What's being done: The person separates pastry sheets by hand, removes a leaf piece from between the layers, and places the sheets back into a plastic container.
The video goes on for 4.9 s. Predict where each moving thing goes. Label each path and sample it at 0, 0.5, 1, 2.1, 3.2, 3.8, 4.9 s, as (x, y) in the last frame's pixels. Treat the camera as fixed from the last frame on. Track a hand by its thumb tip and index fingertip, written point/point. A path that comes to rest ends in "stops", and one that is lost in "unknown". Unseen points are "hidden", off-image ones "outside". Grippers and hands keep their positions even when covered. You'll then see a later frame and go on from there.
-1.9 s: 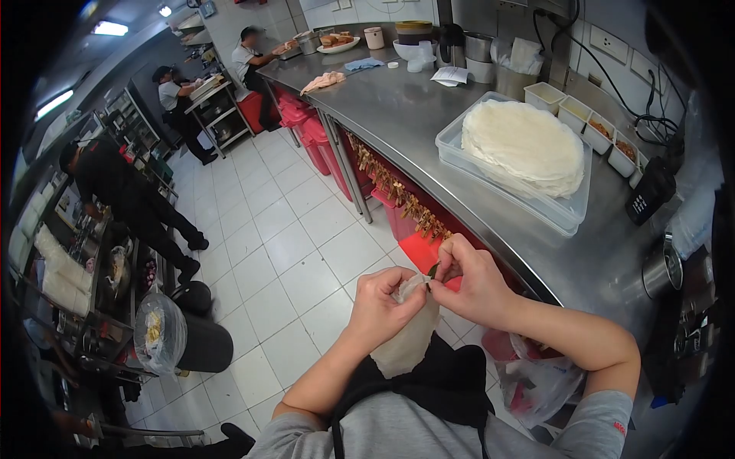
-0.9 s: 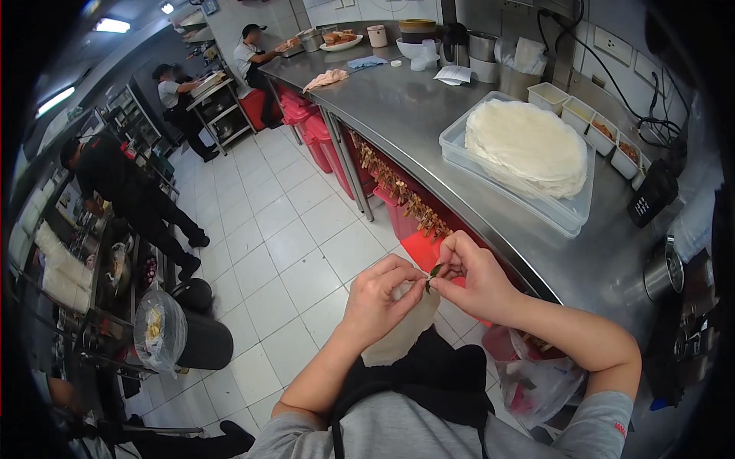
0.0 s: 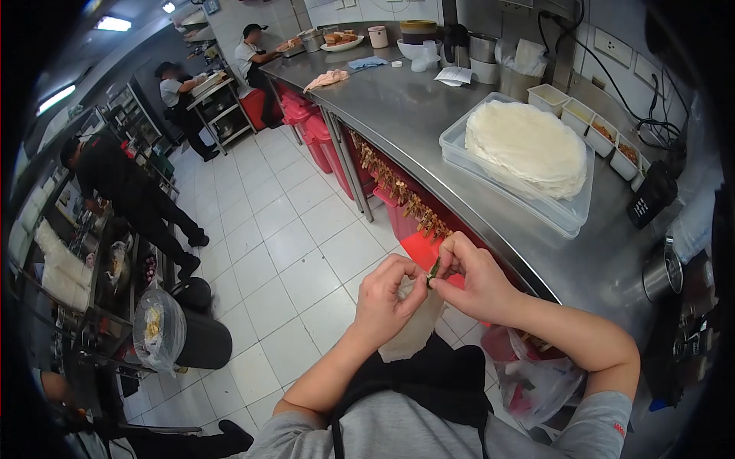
thin round pastry sheet: (412, 324) (413, 312) (404, 318) (352, 318) (526, 162) (545, 188) (556, 191)
thin round pastry sheet with specks: (412, 324) (413, 312) (404, 318) (352, 318) (526, 162) (545, 188) (556, 191)
green leaf piece: (434, 270) (441, 255) (443, 253) (558, 298) hidden hidden hidden
left hand: (424, 278)/(418, 276) (408, 265)/(398, 259) (415, 272)/(407, 276) (359, 274)/(358, 280) (441, 25)/(448, 23) (570, 236)/(579, 214) (563, 208)/(557, 209)
right hand: (435, 283)/(447, 264) (445, 263)/(453, 235) (448, 257)/(459, 228) (549, 295)/(545, 290) (584, 240)/(578, 216) (589, 241)/(582, 221) (581, 242)/(579, 258)

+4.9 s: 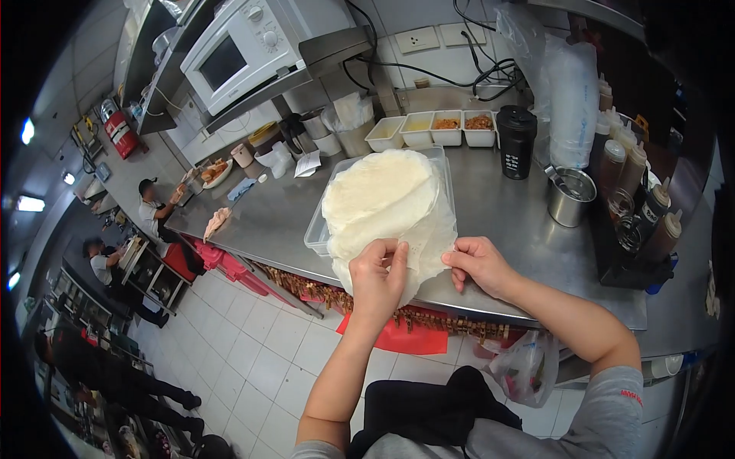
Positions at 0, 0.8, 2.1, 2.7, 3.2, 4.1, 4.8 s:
thin round pastry sheet: (393, 235) (341, 409) (343, 382) (335, 370) (341, 370) (345, 387) (337, 379)
thin round pastry sheet with specks: (393, 235) (341, 409) (347, 383) (340, 369) (345, 369) (348, 387) (350, 375)
left hand: (404, 245)/(402, 248) (310, 362)/(285, 349) (327, 364)/(327, 362) (306, 365)/(310, 369) (333, 375)/(328, 367) (322, 362)/(328, 360) (298, 368)/(304, 372)
right hand: (443, 255)/(452, 267) (330, 369)/(340, 365) (333, 370)/(343, 366) (349, 346)/(362, 351) (349, 357)/(349, 344) (333, 374)/(337, 366) (355, 342)/(362, 347)

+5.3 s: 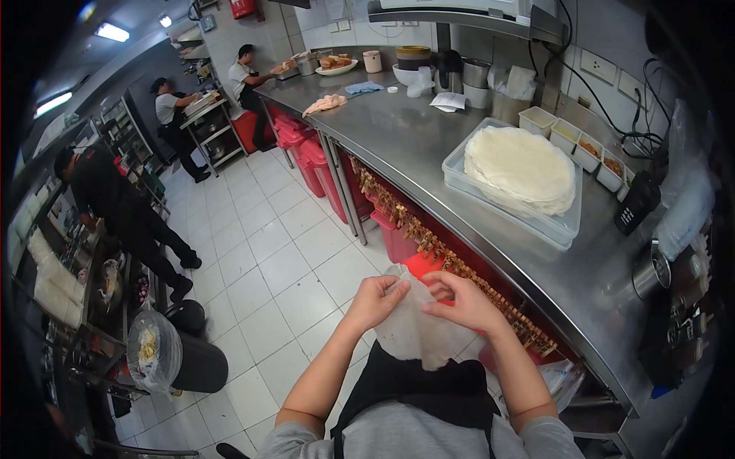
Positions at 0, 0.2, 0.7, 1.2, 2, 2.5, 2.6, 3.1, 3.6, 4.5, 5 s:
thin round pastry sheet: (413, 324) (412, 320) (407, 320) (431, 321) (408, 367) (417, 327) (419, 323) (405, 332) (406, 314) (399, 355) (410, 350)
thin round pastry sheet with specks: (428, 327) (422, 323) (430, 320) (443, 323) (425, 367) (428, 329) (430, 327) (414, 332) (420, 314) (407, 353) (416, 351)
left hand: (409, 286)/(408, 293) (414, 283)/(408, 289) (365, 276)/(366, 284) (403, 299)/(402, 286) (403, 326)/(395, 324) (400, 311)/(395, 320) (400, 303)/(400, 311) (389, 299)/(387, 302) (385, 293)/(399, 305) (394, 355)/(381, 335) (403, 331)/(401, 320)
right hand: (425, 303)/(429, 293) (412, 294)/(427, 291) (462, 264)/(456, 278) (436, 279)/(427, 293) (417, 333)/(425, 327) (416, 306)/(422, 320) (420, 303)/(425, 314) (422, 297)/(418, 301) (431, 294)/(421, 297) (403, 366)/(407, 355) (406, 333)/(406, 324)

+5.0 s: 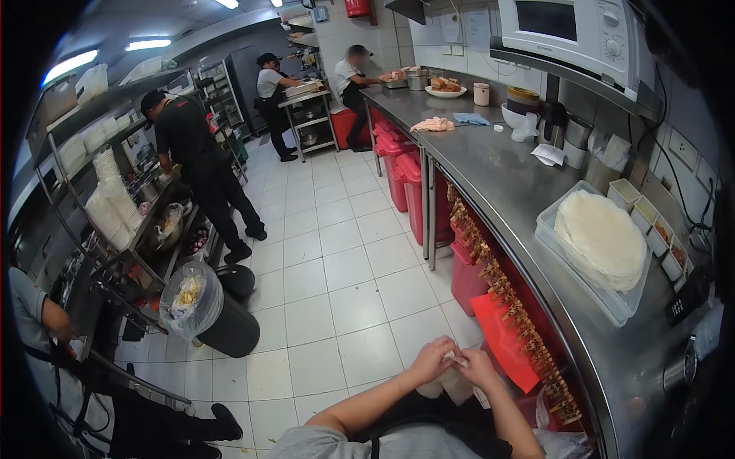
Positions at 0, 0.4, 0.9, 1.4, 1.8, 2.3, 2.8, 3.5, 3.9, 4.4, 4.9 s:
thin round pastry sheet: (452, 382) (465, 363) (460, 343) (445, 346) (432, 344) (363, 333) (452, 352) (423, 396) (425, 396) (449, 352) (626, 208)
thin round pastry sheet with specks: (458, 384) (476, 365) (477, 347) (482, 352) (495, 357) (508, 359) (521, 360) (421, 369) (427, 391) (454, 351) (628, 203)
left hand: (453, 363)/(456, 352) (449, 342)/(434, 322) (443, 320)/(440, 323) (442, 313)/(439, 316) (411, 306)/(410, 311) (339, 297)/(339, 302) (440, 316)/(441, 310) (393, 385)/(396, 374) (404, 384)/(396, 362) (461, 370)/(500, 353) (604, 159)/(613, 127)
right hand: (455, 365)/(457, 357) (486, 328)/(485, 328) (502, 327)/(502, 328) (495, 328)/(495, 330) (531, 327)/(525, 332) (545, 332)/(540, 338) (548, 344)/(546, 337) (451, 388)/(461, 362) (445, 424)/(453, 397) (470, 368)/(493, 347) (664, 209)/(666, 194)

